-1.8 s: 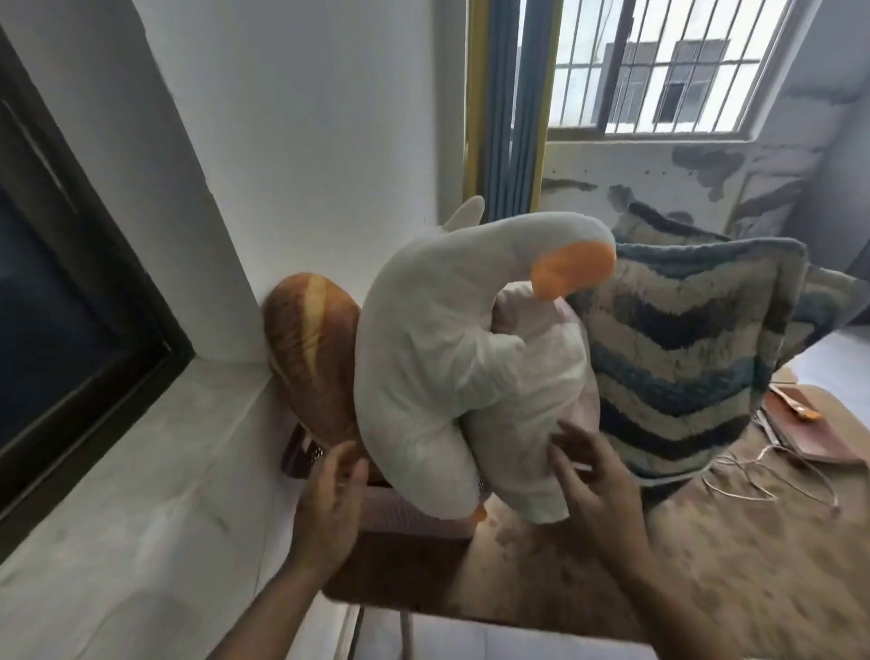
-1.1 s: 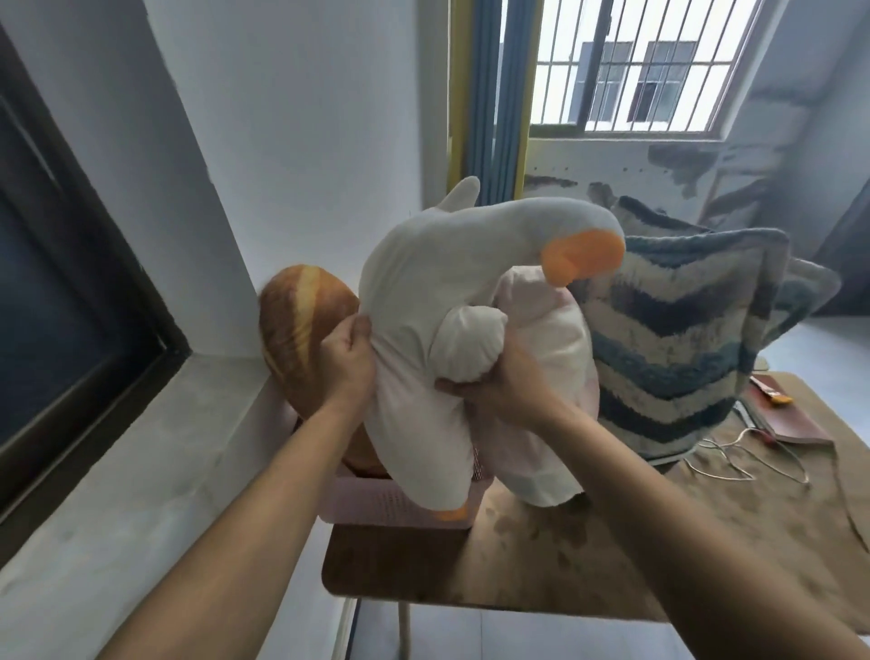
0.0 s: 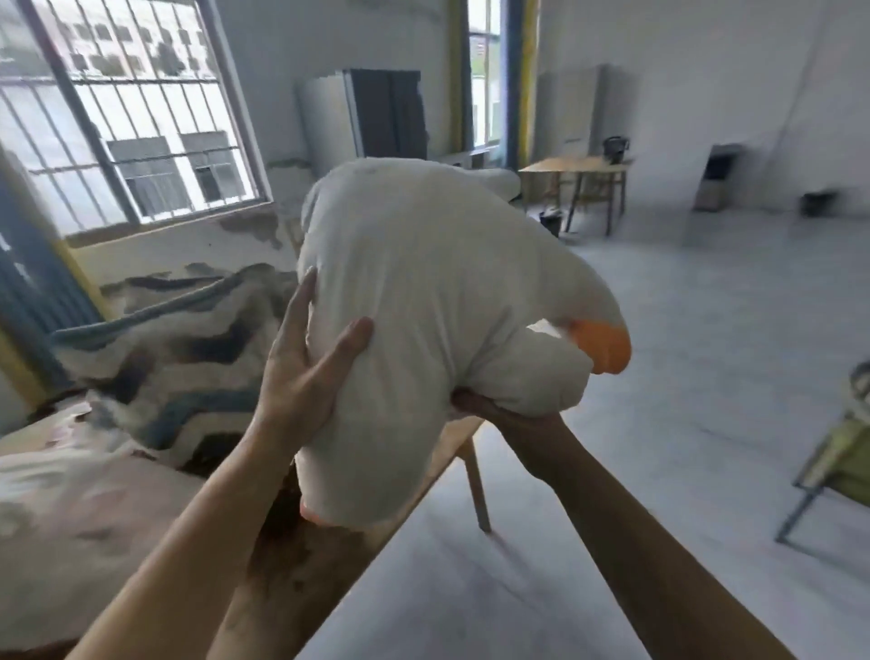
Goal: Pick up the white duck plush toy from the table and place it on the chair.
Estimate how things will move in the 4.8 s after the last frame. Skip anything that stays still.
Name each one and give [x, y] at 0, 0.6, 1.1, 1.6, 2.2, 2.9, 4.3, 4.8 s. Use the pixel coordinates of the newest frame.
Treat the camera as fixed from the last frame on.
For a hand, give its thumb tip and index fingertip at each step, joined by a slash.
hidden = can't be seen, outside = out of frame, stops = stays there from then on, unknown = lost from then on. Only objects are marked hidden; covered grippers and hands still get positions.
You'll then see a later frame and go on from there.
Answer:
white duck plush toy: [415, 306] [772, 269] [761, 246] [861, 225] outside outside outside outside
left hand: [364, 322]/[317, 261] [733, 271]/[698, 238] [737, 239]/[713, 235] [836, 220]/[825, 216] outside outside outside outside
right hand: [449, 403]/[462, 378] [771, 339]/[761, 343] [772, 280]/[770, 284] [859, 246]/[865, 252] outside outside outside outside

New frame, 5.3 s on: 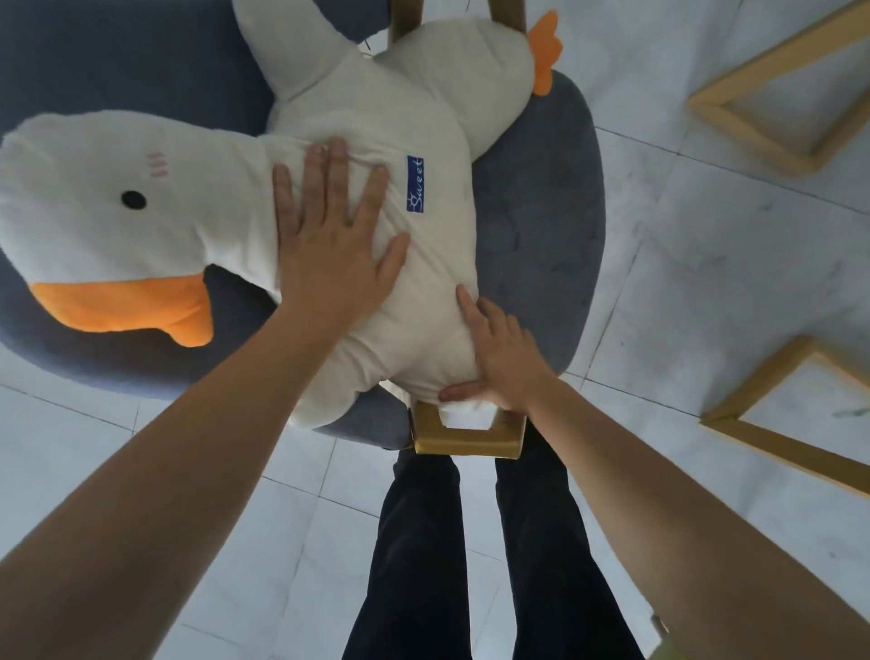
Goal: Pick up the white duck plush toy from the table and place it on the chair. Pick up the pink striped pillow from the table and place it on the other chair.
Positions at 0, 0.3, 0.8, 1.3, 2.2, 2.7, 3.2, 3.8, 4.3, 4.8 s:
white duck plush toy: [367, 218] [369, 217] [360, 220] [367, 218] [376, 239] [345, 221] [348, 212] [367, 231] [364, 225] [394, 286]
left hand: [400, 229]/[371, 163] [400, 228]/[373, 158] [346, 219]/[318, 155] [356, 219]/[325, 156] [401, 133]/[369, 62] [306, 244]/[270, 174] [196, 229]/[156, 150] [354, 403]/[335, 347] [354, 392]/[337, 342] unknown
right hand: [437, 398]/[460, 288] [435, 398]/[468, 279] [395, 245]/[417, 191] [379, 153]/[396, 103] [444, 119]/[477, 69] [360, 239]/[387, 175] [345, 336]/[369, 240] [433, 392]/[469, 303] [456, 400]/[485, 312] outside/[819, 515]

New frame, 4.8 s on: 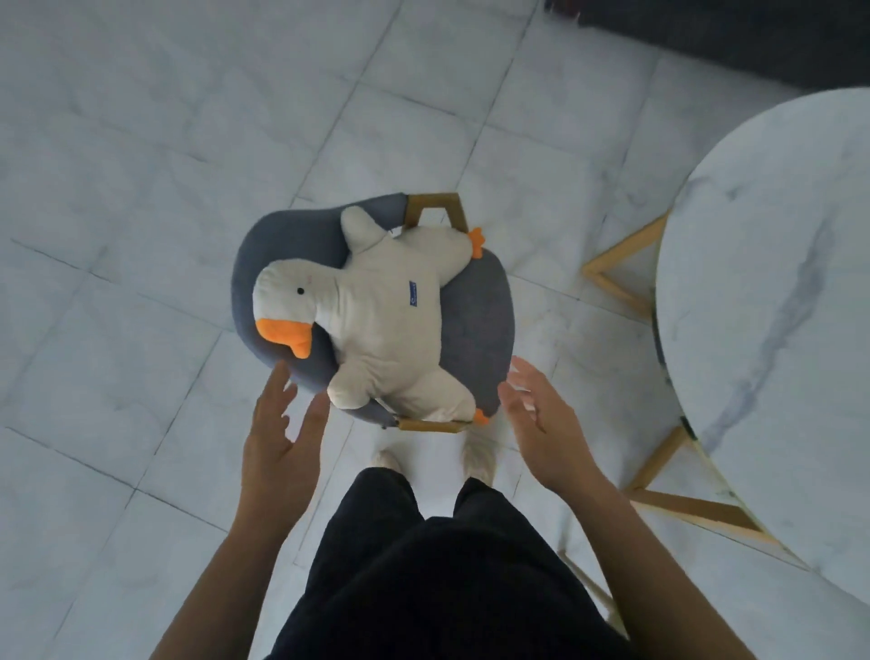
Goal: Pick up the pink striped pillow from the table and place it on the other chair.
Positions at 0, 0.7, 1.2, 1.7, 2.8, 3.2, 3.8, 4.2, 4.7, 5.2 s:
left hand: [319, 395]/[287, 359] [351, 410]/[369, 354] outside unknown
right hand: [503, 387]/[510, 359] outside outside unknown

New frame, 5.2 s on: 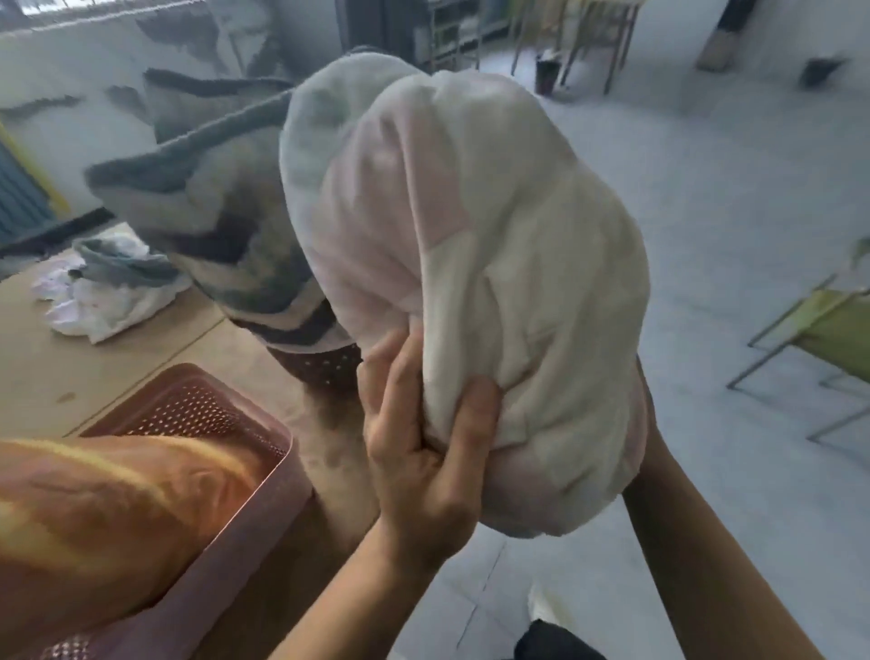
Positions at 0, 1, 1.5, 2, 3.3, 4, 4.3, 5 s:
pink and white striped pillow: [476, 293] outside outside outside outside [865, 282] [849, 288] [856, 280]
left hand: [462, 374]/[437, 320] outside outside outside outside [866, 256]/outside outside outside/[869, 271]
right hand: [569, 352]/[570, 349] outside outside outside outside outside outside outside

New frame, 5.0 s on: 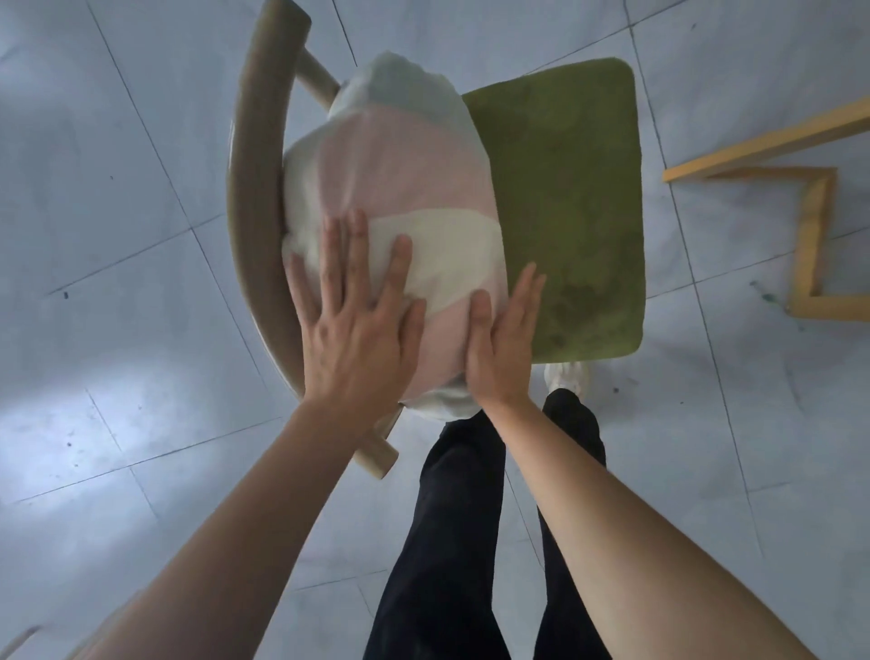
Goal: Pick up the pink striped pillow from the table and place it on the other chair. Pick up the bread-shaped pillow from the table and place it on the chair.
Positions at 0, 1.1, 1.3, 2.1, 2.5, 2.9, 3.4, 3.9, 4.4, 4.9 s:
pink and white striped pillow: [401, 245] [428, 277] stops

